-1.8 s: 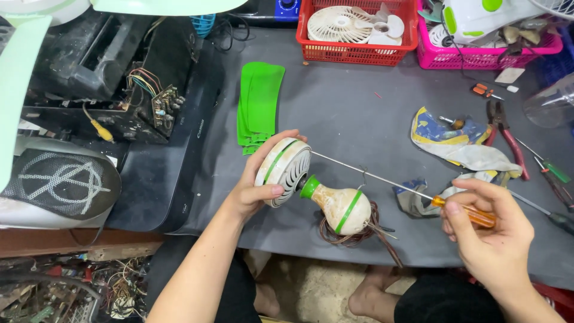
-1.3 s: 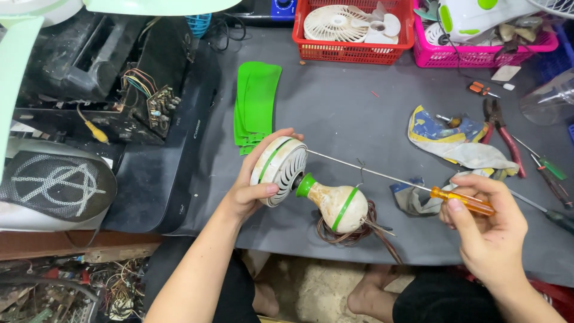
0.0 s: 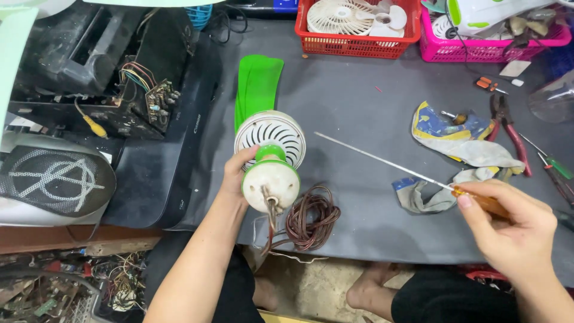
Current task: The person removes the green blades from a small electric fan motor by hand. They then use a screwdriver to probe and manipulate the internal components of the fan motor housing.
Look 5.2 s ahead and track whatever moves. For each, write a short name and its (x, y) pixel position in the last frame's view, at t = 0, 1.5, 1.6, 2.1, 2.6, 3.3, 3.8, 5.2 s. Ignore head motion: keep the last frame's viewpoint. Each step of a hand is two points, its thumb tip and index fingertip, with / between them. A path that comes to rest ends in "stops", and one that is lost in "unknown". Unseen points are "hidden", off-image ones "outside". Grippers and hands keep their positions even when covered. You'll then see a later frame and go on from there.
white and green fan motor with cord: (270, 160) (293, 176) (294, 178) (294, 178) (301, 178) (306, 175) (296, 171) (305, 179)
long screwdriver with orange handle: (422, 177) (374, 194) (373, 197) (368, 196) (370, 195) (367, 191) (369, 192) (386, 192)
left hand: (257, 148)/(271, 148) (282, 177)/(274, 127) (283, 179)/(275, 127) (282, 182)/(276, 128) (291, 179)/(285, 130) (295, 178)/(286, 131) (285, 175)/(278, 128) (281, 175)/(283, 129)
right hand: (461, 194)/(460, 187) (404, 217)/(387, 203) (408, 208)/(380, 212) (399, 216)/(383, 217) (397, 213)/(384, 212) (401, 215)/(372, 190) (402, 220)/(375, 204) (418, 212)/(400, 200)

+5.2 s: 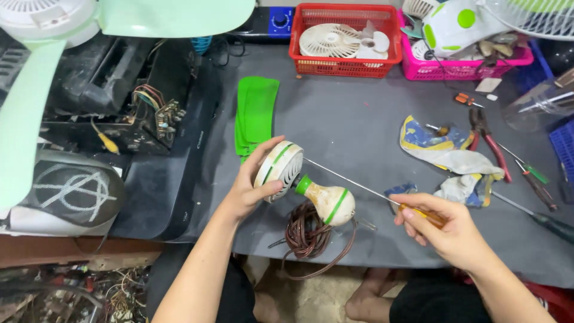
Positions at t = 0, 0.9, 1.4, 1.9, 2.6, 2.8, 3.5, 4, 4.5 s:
white and green fan motor with cord: (302, 184) (293, 190) (295, 193) (295, 197) (288, 192) (289, 195) (296, 195) (289, 196) (295, 194)
long screwdriver with orange handle: (377, 194) (368, 205) (362, 199) (360, 202) (356, 203) (357, 208) (362, 200) (360, 209) (362, 207)
left hand: (280, 181)/(280, 139) (267, 192)/(285, 147) (269, 193)/(287, 148) (267, 192)/(288, 153) (260, 198)/(277, 148) (263, 200)/(280, 152) (270, 197)/(288, 155) (262, 197)/(278, 153) (264, 196)/(287, 157)
right hand: (407, 211)/(390, 200) (393, 220)/(390, 212) (394, 211)/(374, 212) (387, 216)/(376, 211) (390, 223)/(380, 217) (389, 216)/(370, 225) (389, 217)/(384, 208) (390, 224)/(367, 218) (391, 224)/(374, 213)

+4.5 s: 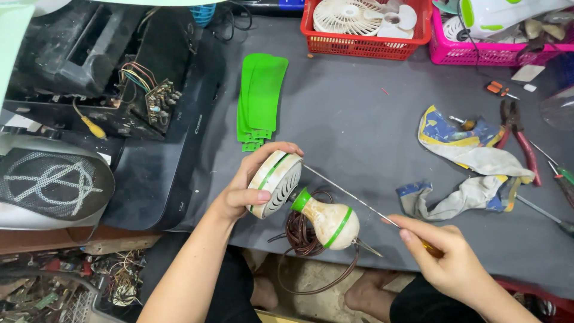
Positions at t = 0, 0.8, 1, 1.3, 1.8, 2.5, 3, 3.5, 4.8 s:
long screwdriver with orange handle: (374, 212) (372, 205) (369, 207) (372, 209) (380, 212) (372, 210) (379, 211) (389, 209) (394, 218)
left hand: (266, 200)/(295, 155) (261, 196)/(283, 152) (262, 199)/(284, 152) (261, 197)/(286, 154) (267, 201)/(292, 159) (269, 196)/(293, 156) (276, 198)/(296, 155) (275, 199)/(295, 157) (269, 204)/(296, 164)
right hand: (405, 234)/(386, 220) (407, 235)/(392, 222) (413, 216)/(381, 225) (411, 222)/(397, 243) (412, 237)/(405, 225) (401, 228)/(391, 216) (423, 233)/(403, 223) (432, 221)/(408, 208) (430, 242)/(420, 222)

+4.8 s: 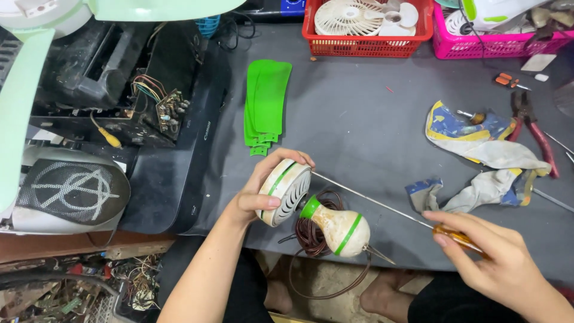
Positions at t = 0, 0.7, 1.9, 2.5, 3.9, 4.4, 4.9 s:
long screwdriver with orange handle: (403, 214) (387, 209) (400, 198) (383, 201) (381, 207) (395, 205) (394, 204)
left hand: (276, 203)/(302, 164) (279, 211)/(302, 163) (285, 205)/(302, 158) (269, 191)/(296, 150) (276, 201)/(300, 160) (277, 203)/(301, 159) (269, 194)/(295, 156)
right hand: (441, 237)/(430, 217) (427, 230)/(407, 222) (442, 217)/(428, 211) (422, 225)/(410, 210) (423, 234)/(407, 216) (449, 222)/(422, 217) (436, 220)/(412, 215)

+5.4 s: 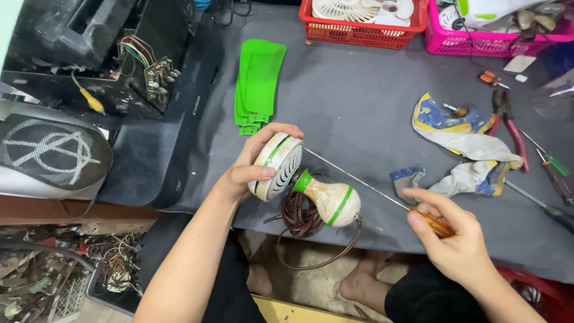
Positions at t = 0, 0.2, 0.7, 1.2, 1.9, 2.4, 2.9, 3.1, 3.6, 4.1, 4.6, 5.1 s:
white and green fan motor with cord: (302, 180) (300, 173) (296, 180) (297, 177) (282, 190) (280, 187) (325, 207) (334, 210) (313, 181) (294, 165) (300, 168) (305, 167)
long screwdriver with orange handle: (381, 193) (383, 190) (394, 194) (388, 197) (465, 128) (431, 125) (381, 155) (394, 148) (444, 130) (416, 204) (414, 205) (409, 209)
left hand: (269, 174)/(295, 136) (268, 160)/(292, 132) (260, 161)/(292, 130) (260, 160)/(291, 132) (238, 148)/(287, 131) (239, 146)/(288, 131) (287, 179)/(327, 147) (303, 181)/(342, 150) (289, 172)/(323, 124) (262, 149)/(307, 106) (268, 152)/(312, 108) (275, 154)/(314, 109)
right hand: (416, 215)/(405, 197) (427, 212)/(415, 197) (437, 213)/(426, 195) (433, 216)/(417, 201) (468, 189)/(458, 176) (411, 186)/(416, 209) (370, 214)/(378, 214) (375, 224)/(389, 213) (461, 194)/(447, 200) (473, 239)/(458, 213) (459, 242)/(451, 215) (450, 242)/(447, 216)

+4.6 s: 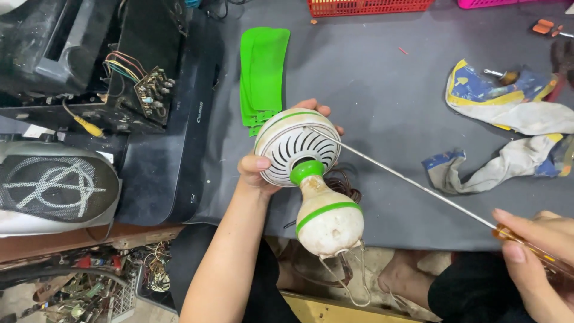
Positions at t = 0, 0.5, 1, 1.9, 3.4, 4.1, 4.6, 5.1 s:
white and green fan motor with cord: (307, 174) (313, 172) (324, 170) (313, 161) (314, 169) (309, 170) stops
long screwdriver with orange handle: (448, 201) (443, 209) (437, 216) (409, 193) (429, 194) (422, 192) (435, 197) (434, 197)
left hand: (267, 162)/(314, 103) (275, 163)/(317, 104) (287, 170)/(317, 101) (279, 169)/(296, 98) (284, 176)/(300, 106) (275, 179)/(295, 105) (272, 180)/(294, 105) (270, 181)/(295, 104)
right hand: (510, 245)/(497, 211) (498, 249)/(492, 217) (489, 259)/(486, 231) (475, 222)/(423, 208) (508, 219)/(493, 186) (492, 221)/(486, 189) (511, 230)/(524, 188) (498, 242)/(520, 206)

